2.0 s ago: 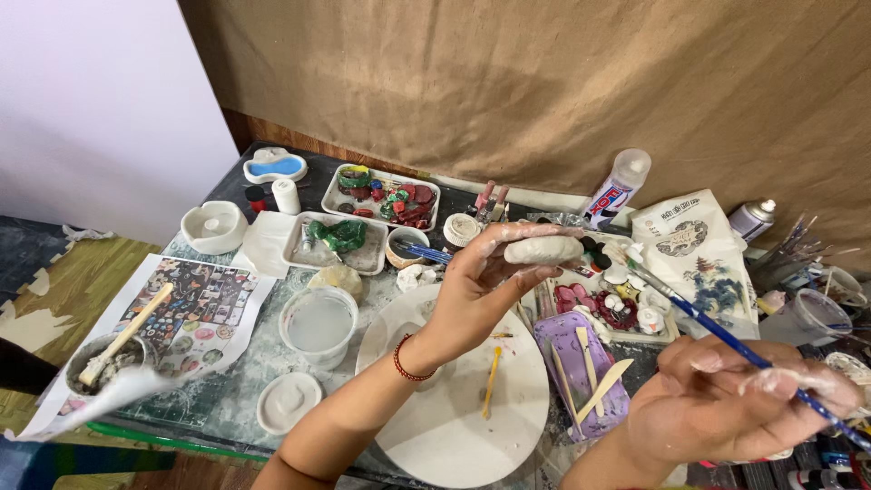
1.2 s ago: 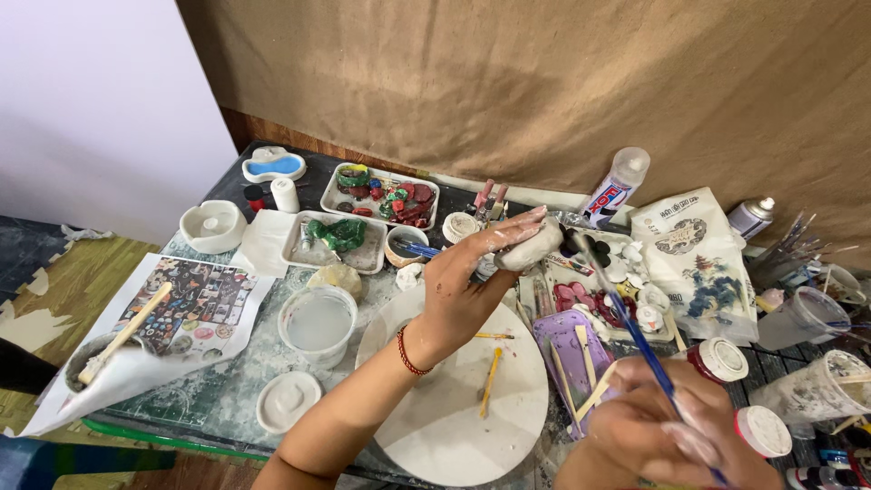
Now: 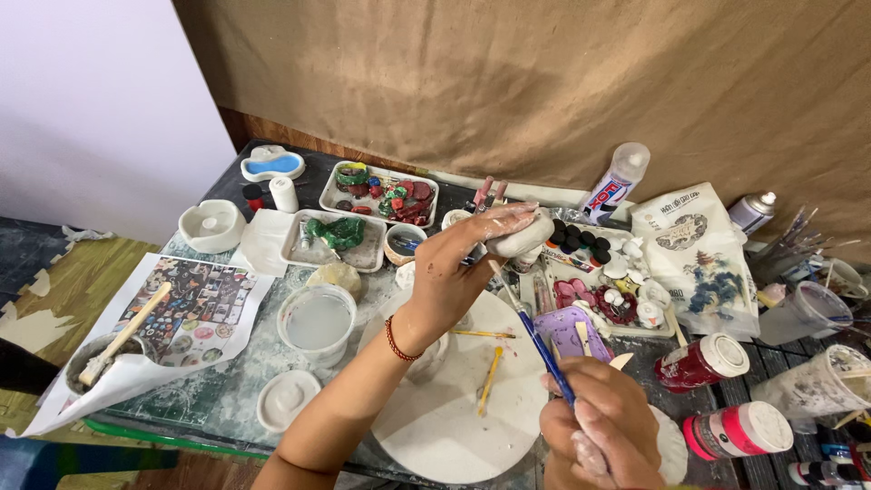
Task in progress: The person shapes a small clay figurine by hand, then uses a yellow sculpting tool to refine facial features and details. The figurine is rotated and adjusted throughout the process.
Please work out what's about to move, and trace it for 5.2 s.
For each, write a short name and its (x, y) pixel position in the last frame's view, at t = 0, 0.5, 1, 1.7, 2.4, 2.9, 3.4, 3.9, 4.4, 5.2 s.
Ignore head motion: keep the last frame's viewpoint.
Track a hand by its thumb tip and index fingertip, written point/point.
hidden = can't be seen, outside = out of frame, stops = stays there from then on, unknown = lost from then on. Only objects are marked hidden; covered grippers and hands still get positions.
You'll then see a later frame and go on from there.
blue-handled paintbrush: (547, 359) (605, 358) (577, 364) (589, 359) (599, 355) (637, 335) (608, 360) (544, 363) (538, 359) (712, 332)
left hand: (499, 248)/(516, 217) (512, 252)/(522, 227) (510, 250)/(516, 219) (505, 254)/(511, 225) (515, 253)/(520, 222) (517, 255)/(525, 222) (510, 247)/(519, 219) (511, 251)/(517, 217) (508, 242)/(507, 206) (524, 257)/(532, 220)
right hand: (598, 411)/(619, 379) (603, 398)/(639, 371) (575, 405)/(604, 375) (624, 396)/(610, 355) (635, 361)/(633, 340) (683, 381)/(695, 361) (617, 384)/(646, 419) (587, 400)/(589, 385) (557, 392)/(568, 382) (776, 361)/(794, 338)

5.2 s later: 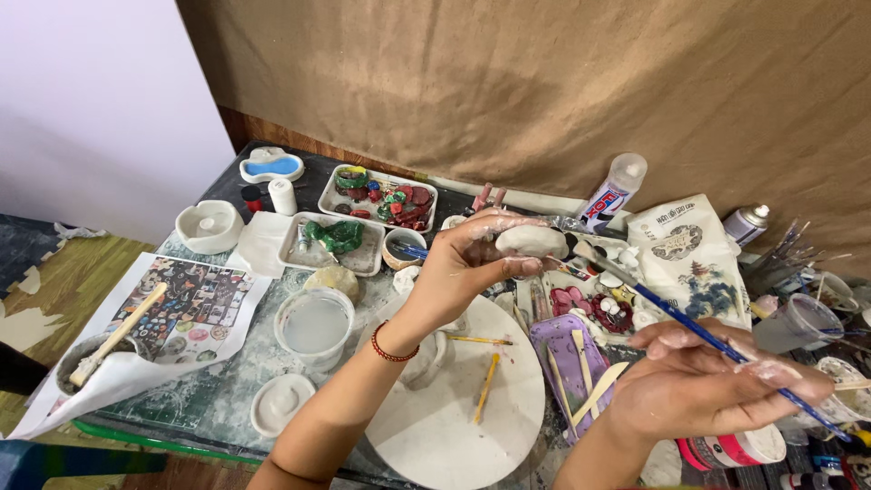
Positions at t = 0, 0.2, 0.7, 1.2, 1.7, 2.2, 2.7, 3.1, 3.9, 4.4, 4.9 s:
small gray clay figurine: (532, 242) (540, 248) (547, 256) (543, 274) (537, 289) (540, 281) (529, 268) (532, 274) (540, 249) (544, 249) (562, 281)
blue-handled paintbrush: (712, 340) (700, 329) (698, 364) (716, 365) (683, 340) (701, 349) (713, 353) (716, 346) (725, 381) (710, 354) (624, 315)
left hand: (527, 263)/(536, 226) (528, 269)/(544, 225) (534, 278)/(545, 206) (526, 287)/(559, 234) (519, 306)/(566, 243) (522, 301)/(562, 233) (516, 285)/(548, 224) (517, 293)/(553, 228) (528, 276)/(521, 199) (529, 279)/(530, 213) (541, 301)/(561, 257)
right hand: (775, 371)/(793, 348) (766, 356)/(776, 344) (779, 398)/(781, 376) (798, 398)/(745, 364) (772, 349)/(732, 333) (769, 366)/(774, 343) (776, 374)/(807, 360) (803, 384)/(788, 354) (773, 420)/(836, 418) (712, 344)/(716, 321) (577, 323)/(604, 299)

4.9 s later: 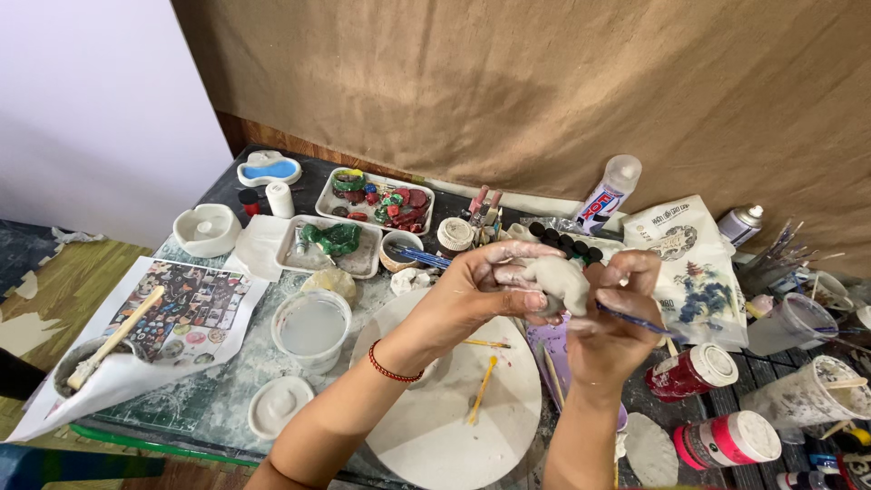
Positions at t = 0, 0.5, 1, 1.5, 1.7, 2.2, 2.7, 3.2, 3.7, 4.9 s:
small gray clay figurine: (558, 282) (572, 295) (605, 304) (605, 329) (606, 333) (608, 340) (604, 335) (597, 336) (567, 285) (549, 271)
blue-handled paintbrush: (619, 314) (633, 366) (668, 355) (648, 378) (645, 380) (651, 380) (645, 378) (642, 375) (686, 333) (617, 298)
left hand: (538, 301)/(556, 258) (553, 320)/(562, 275) (535, 289)/(576, 275) (560, 323)/(584, 301) (565, 331)/(586, 304) (565, 331)/(586, 309) (567, 326)/(589, 305) (560, 322)/(583, 303) (557, 324)/(556, 261) (542, 309)/(545, 241)
right hand: (573, 323)/(600, 299) (601, 302)/(608, 311) (642, 321)/(651, 300) (629, 349)/(648, 325) (627, 354)/(652, 333) (629, 348)/(661, 338) (629, 350)/(662, 349) (633, 349)/(656, 346) (688, 302)/(663, 308) (639, 298)/(602, 270)

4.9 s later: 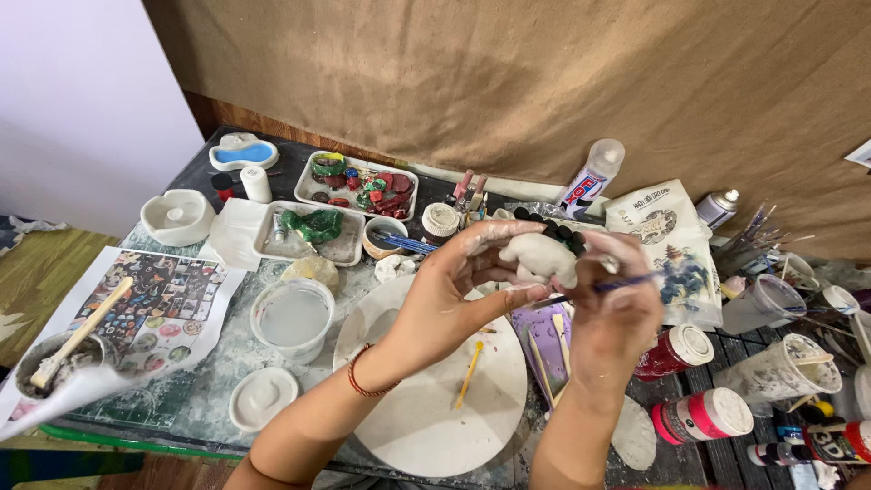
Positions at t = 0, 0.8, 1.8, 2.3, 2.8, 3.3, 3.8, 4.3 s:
small gray clay figurine: (540, 259) (515, 262) (462, 376) (444, 369) (455, 380) (465, 393) (447, 387) (429, 397)
blue-handled paintbrush: (608, 286) (740, 342) (502, 318) (478, 307) (462, 295) stops
left hand: (533, 297)/(536, 228) (513, 294)/(526, 238) (463, 400)/(466, 355) (442, 394)/(444, 340) (448, 406)/(452, 345) (456, 418)/(453, 353) (444, 415)/(450, 366) (433, 428)/(430, 374)
right hand: (631, 285)/(593, 258) (791, 413)/(764, 369) (493, 390)/(527, 347) (483, 393)/(507, 345) (461, 404)/(479, 364) (463, 413)/(487, 375) (469, 419)/(501, 362) (479, 388)/(491, 356)

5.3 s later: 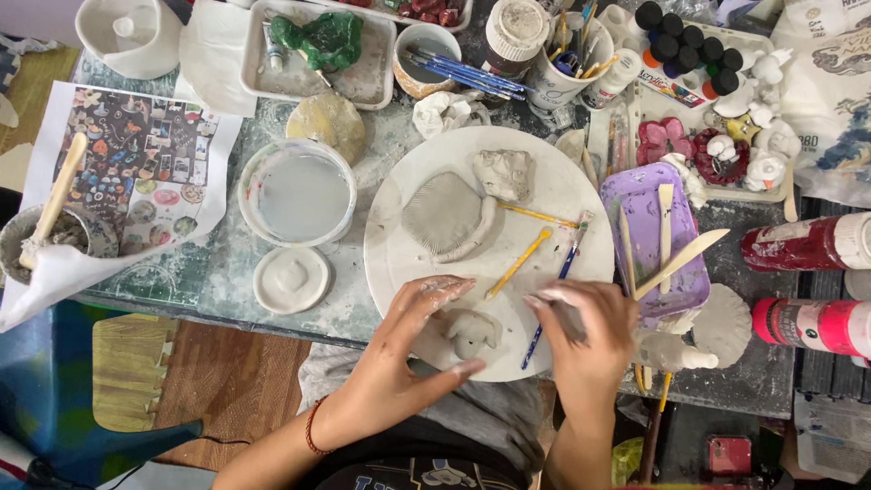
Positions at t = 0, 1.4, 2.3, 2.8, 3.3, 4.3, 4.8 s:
left hand: (476, 371)/(468, 283) (528, 329)/(544, 311) (533, 341)/(546, 325) (538, 340)/(544, 324) (546, 354)/(563, 334) (550, 378)/(557, 362) (556, 372)/(580, 348)
right hand: (525, 304)/(541, 290) (541, 314)/(552, 302) (550, 332)/(566, 322) (560, 340)/(564, 323) (568, 358)/(574, 342) (551, 374)/(566, 337) (564, 347)/(579, 335)

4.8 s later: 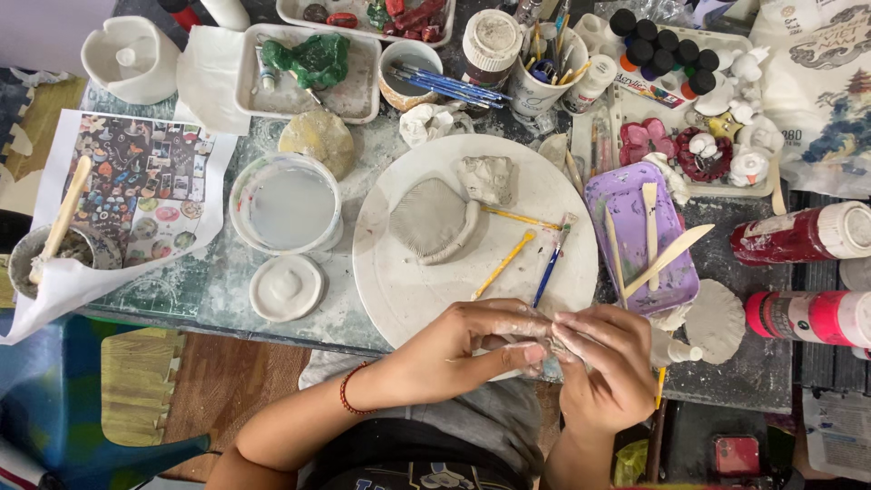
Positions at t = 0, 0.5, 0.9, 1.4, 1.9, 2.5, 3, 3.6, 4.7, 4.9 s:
small gray clay figurine: hidden hidden hidden hidden hidden hidden hidden (461, 334) (524, 329) (529, 334)
left hand: (539, 361)/(563, 337) (541, 348)/(551, 343) (538, 354)/(540, 344) (536, 353)/(538, 352) (532, 338)/(536, 321) (496, 312)/(520, 284) (475, 372)/(504, 299) (443, 370)/(465, 309) (512, 368)/(529, 305) (522, 378)/(533, 307)
right hand: (549, 337)/(563, 325) (546, 334)/(542, 315) (555, 351)/(547, 323) (537, 344)/(555, 333) (539, 327)/(556, 317) (563, 319)/(582, 308) (547, 321)/(557, 313) (539, 318)/(555, 306) (593, 328)/(598, 323) (592, 331)/(602, 332)

